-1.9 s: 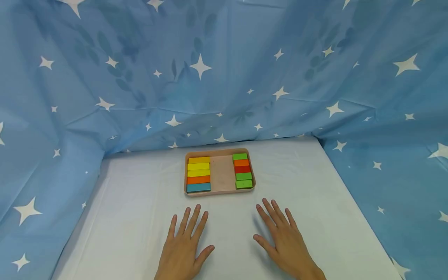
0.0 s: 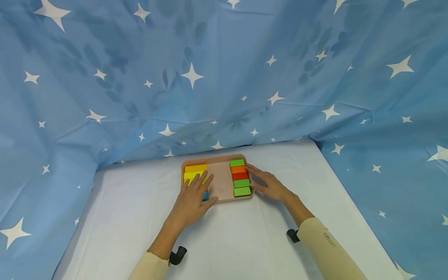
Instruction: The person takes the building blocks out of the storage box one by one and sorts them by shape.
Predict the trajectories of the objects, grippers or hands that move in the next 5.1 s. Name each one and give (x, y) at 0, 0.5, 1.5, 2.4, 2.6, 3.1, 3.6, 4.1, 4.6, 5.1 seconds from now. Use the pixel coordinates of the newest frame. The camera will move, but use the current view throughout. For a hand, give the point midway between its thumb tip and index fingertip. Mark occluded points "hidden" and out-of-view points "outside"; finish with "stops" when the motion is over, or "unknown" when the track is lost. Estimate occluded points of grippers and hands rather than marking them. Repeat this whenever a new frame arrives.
short green block: (237, 163) (237, 163) (227, 165) (207, 180) (199, 196) (187, 224) (187, 223) stops
left hand: (218, 187) (235, 167) (230, 169) (210, 182) (201, 199) (191, 226) (190, 225) (191, 220) (223, 182) (239, 169)

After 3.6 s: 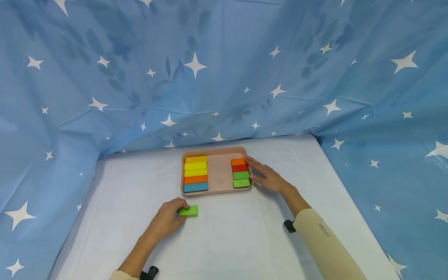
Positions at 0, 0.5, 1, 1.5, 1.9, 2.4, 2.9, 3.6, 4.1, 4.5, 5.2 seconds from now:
short orange block: (239, 162) (239, 162) (239, 162) (239, 162) (234, 163) (227, 164) (221, 164) (218, 204) stops
left hand: (190, 215) (191, 210) (224, 174) (240, 162) (234, 165) (231, 166) (226, 167) (222, 207) (222, 211) (222, 210) (236, 174)

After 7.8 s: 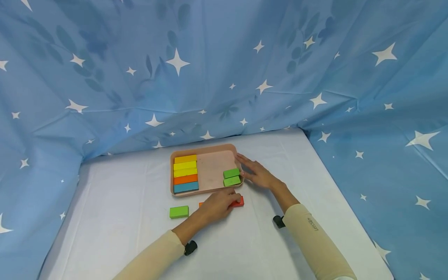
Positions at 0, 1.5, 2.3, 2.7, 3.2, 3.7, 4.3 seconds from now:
short green block: (231, 173) (232, 173) (219, 172) (209, 172) (197, 208) (197, 229) (194, 232)
left hand: (240, 204) (235, 177) (224, 174) (213, 175) (200, 213) (199, 234) (197, 237)

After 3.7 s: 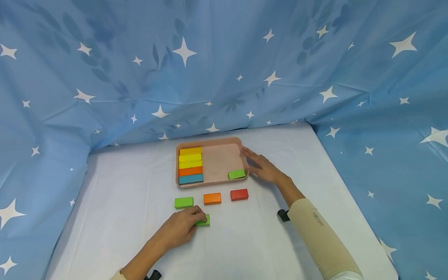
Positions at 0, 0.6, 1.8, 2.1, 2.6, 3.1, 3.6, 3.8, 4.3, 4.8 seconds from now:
short green block: (237, 174) (237, 174) (233, 174) (230, 172) (227, 168) (229, 201) (233, 220) stops
left hand: (203, 226) (201, 229) (233, 175) (232, 176) (228, 173) (230, 207) (234, 225) (235, 226) (235, 224) (213, 180)

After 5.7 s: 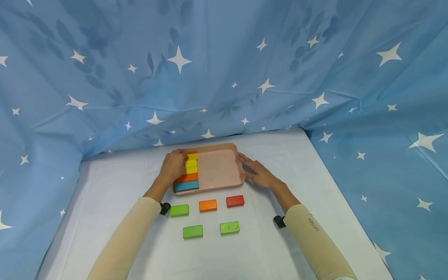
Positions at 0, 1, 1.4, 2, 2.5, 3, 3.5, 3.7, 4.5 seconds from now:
long golden-yellow block: (190, 156) (193, 156) (192, 156) (192, 157) (192, 158) (186, 158) (187, 207) (191, 232) (187, 254)
left hand: (189, 161) (189, 158) (189, 159) (191, 158) (189, 160) (185, 162) (183, 213) (186, 237) (183, 259)

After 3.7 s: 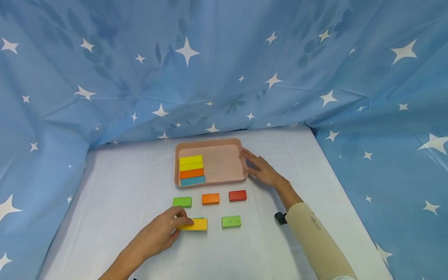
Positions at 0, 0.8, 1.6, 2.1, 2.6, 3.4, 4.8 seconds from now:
long golden-yellow block: (194, 225) (189, 245) (185, 247) stops
long lemon-yellow block: (190, 159) (190, 159) (190, 159) (190, 159) (193, 160) (202, 155) (208, 179)
left hand: (188, 230) (185, 250) (183, 253) (191, 175) (188, 162) (200, 158) (205, 182)

